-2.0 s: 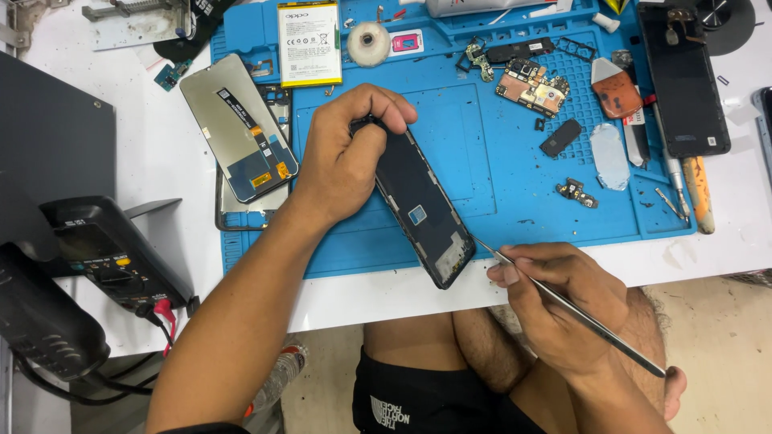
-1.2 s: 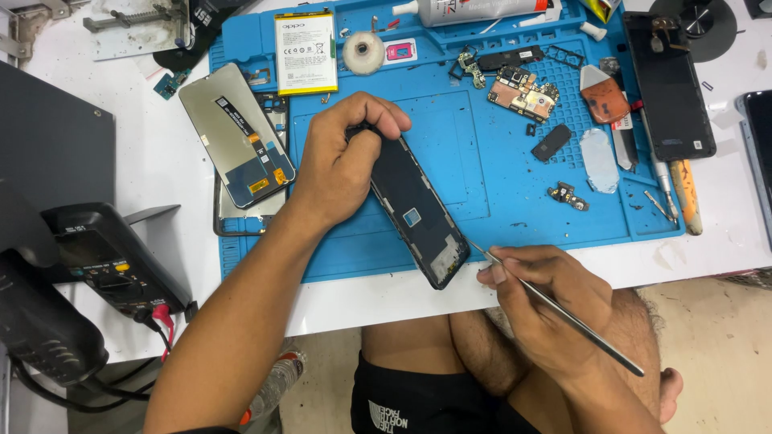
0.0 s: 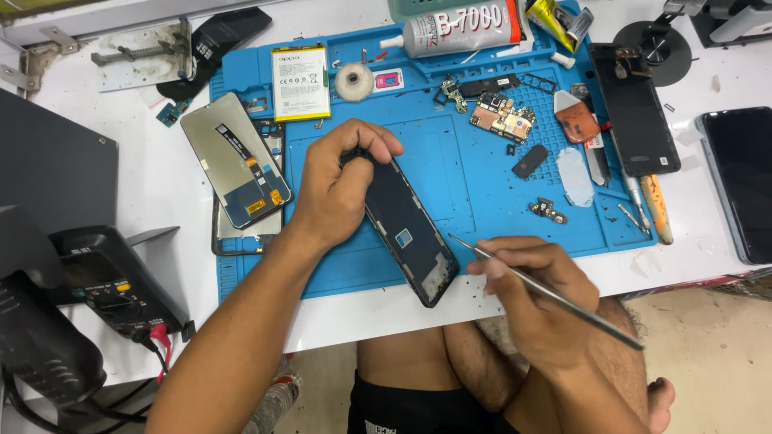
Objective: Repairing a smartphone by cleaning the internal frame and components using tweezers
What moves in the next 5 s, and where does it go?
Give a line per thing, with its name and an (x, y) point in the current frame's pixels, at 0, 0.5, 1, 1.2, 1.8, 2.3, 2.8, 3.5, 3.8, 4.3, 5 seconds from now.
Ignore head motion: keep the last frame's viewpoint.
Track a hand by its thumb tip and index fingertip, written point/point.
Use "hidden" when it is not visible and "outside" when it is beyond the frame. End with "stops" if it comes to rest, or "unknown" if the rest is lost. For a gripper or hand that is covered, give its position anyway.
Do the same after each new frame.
metal tweezers: (546, 293) (622, 292) (622, 286) (632, 288) (624, 309) (557, 307) (555, 304) (522, 311) stops
left hand: (364, 165)/(384, 160) (365, 172)/(386, 164) (366, 173)/(388, 163) (365, 173)/(387, 163) (365, 173)/(387, 161) (365, 172)/(388, 160) (364, 171)/(387, 160) (366, 158)/(389, 149) (371, 158)/(381, 137) (370, 162)/(376, 133) (366, 165)/(381, 144)
right hand: (493, 263)/(497, 267) (549, 278)/(557, 272) (579, 277)/(545, 252) (585, 282)/(544, 258) (548, 278)/(532, 271) (475, 271)/(494, 274) (473, 270)/(490, 272) (463, 262)/(474, 270) (472, 272)/(471, 265) (477, 273)/(480, 275) (477, 273)/(485, 276)

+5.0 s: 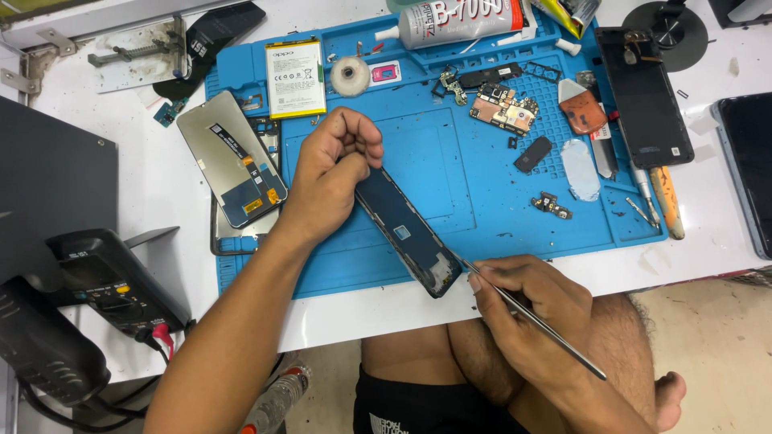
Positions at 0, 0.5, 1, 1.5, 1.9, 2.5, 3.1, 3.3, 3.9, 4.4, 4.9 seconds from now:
metal tweezers: (530, 315) (508, 312) (513, 314) (526, 322) (499, 299) (496, 290) (502, 298) (489, 284) (491, 281) (511, 303) (496, 290)
right hand: (477, 276)/(485, 278) (462, 266)/(468, 271) (469, 272)/(480, 280) (473, 274)/(484, 283) (456, 257)/(463, 265) (455, 254)/(465, 261) (459, 260)/(469, 264) (449, 246)/(458, 252) (448, 248)/(458, 252) (462, 263)/(472, 267) (452, 253)/(461, 257)

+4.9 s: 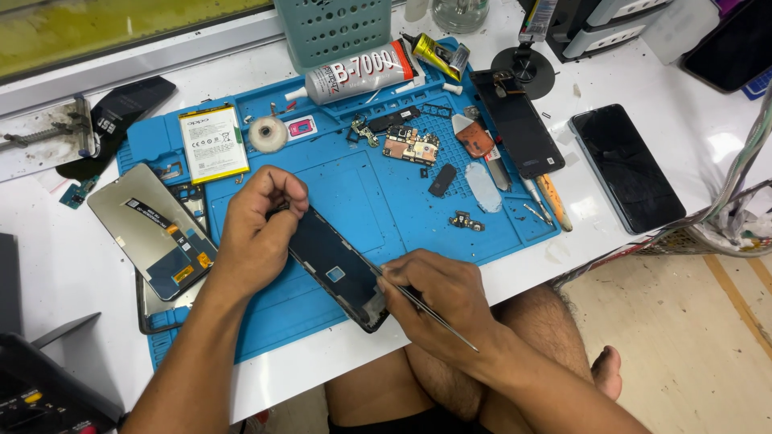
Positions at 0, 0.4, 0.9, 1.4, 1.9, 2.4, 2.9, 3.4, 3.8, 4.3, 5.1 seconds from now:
metal tweezers: (425, 307) (433, 310) (449, 320) (422, 292) (418, 286) (423, 293) (413, 275) (414, 280) (419, 282) (397, 267) (389, 251)
right hand: (380, 282)/(389, 283) (386, 284)/(399, 287) (398, 293)/(404, 296) (373, 269)/(382, 275) (371, 264)/(378, 271) (374, 273)/(387, 279) (365, 255)/(376, 264) (369, 259)/(382, 269) (371, 260)/(384, 272) (351, 245)/(363, 256) (345, 236)/(358, 241)

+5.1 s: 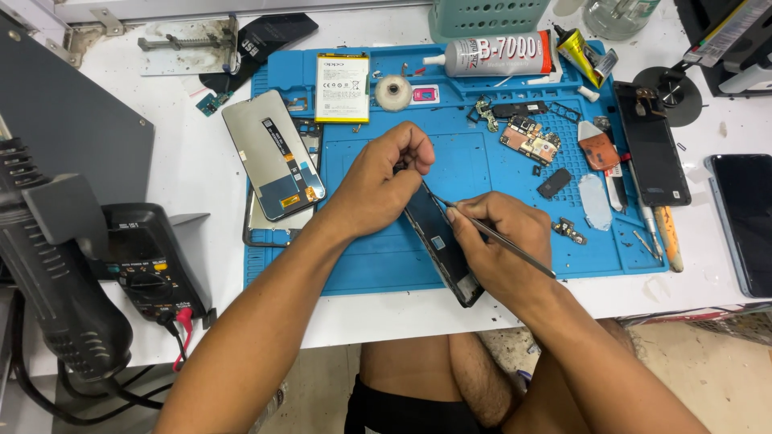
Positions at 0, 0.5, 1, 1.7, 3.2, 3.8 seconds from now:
metal tweezers: (493, 235) (510, 209) (601, 208) (712, 254) (524, 241) (508, 240)
left hand: (408, 174)/(430, 163) (410, 179)/(431, 165) (415, 179)/(432, 168) (416, 181)/(436, 170) (415, 188)/(439, 173) (415, 188)/(441, 173)
right hand: (453, 209)/(464, 217) (467, 185)/(472, 190) (573, 208)/(539, 181) (679, 255)/(620, 239) (481, 226)/(483, 226) (473, 220)/(480, 222)

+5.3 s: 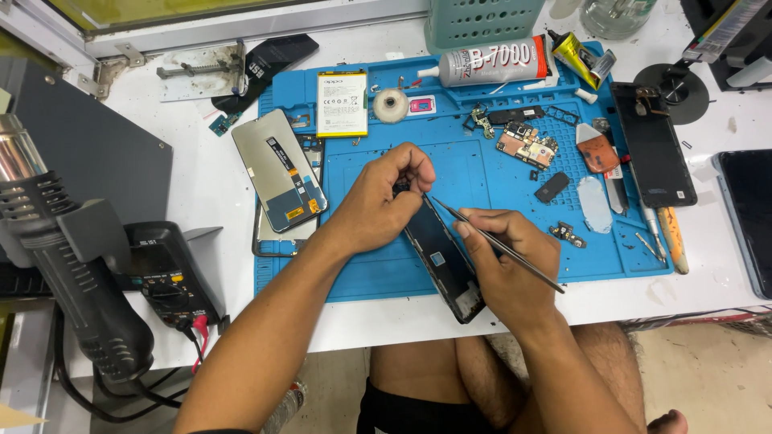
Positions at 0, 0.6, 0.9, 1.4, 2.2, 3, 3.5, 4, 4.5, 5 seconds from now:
black smartphone frame: (437, 251) (418, 273) (404, 278) (390, 287) (438, 240) (453, 203) (456, 317) (455, 324) (456, 332) (458, 331)
metal tweezers: (497, 244) (588, 246) (595, 247) (507, 246) (544, 223) (581, 236) (575, 298) (549, 321) (545, 323) (532, 329)
left hand: (409, 198)/(432, 183) (410, 209)/(419, 171) (408, 211)/(413, 163) (404, 219)/(409, 167) (487, 265)/(458, 159) (484, 230)/(480, 162) (485, 319)/(452, 278) (474, 315)/(450, 299) (477, 322)/(445, 310) (469, 331)/(450, 311)
right hand: (465, 223)/(474, 224) (523, 239)/(513, 225) (530, 250)/(497, 254) (466, 259)/(444, 270) (497, 219)/(486, 232) (516, 218)/(527, 220) (507, 274)/(517, 271) (496, 293)/(512, 301) (492, 293)/(509, 301) (495, 297)/(501, 303)

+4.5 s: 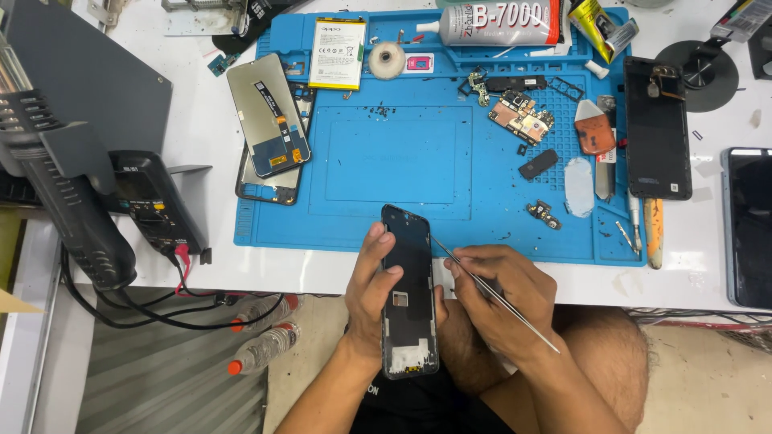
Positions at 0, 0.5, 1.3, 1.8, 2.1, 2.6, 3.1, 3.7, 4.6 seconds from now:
black smartphone frame: (409, 292) (413, 291) (411, 292) (411, 293) (396, 286) (372, 275) (387, 282) (363, 266) (351, 268)
metal tweezers: (496, 295) (480, 298) (498, 287) (496, 285) (485, 285) (486, 278) (493, 279) (487, 271) (494, 304)
left hand: (434, 286)/(398, 269) (425, 293)/(406, 271) (424, 289)/(405, 273) (425, 287)/(405, 274) (417, 283)/(385, 257) (415, 276)/(362, 235) (424, 274)/(380, 243) (406, 273)/(354, 228) (387, 285)/(353, 222)
right hand: (452, 261)/(465, 269) (452, 264)/(456, 270) (454, 254)/(465, 259) (452, 249)/(463, 256) (448, 245)/(457, 257) (443, 244)/(454, 250) (451, 246)/(461, 252) (443, 238)/(454, 244) (449, 267)/(463, 272)

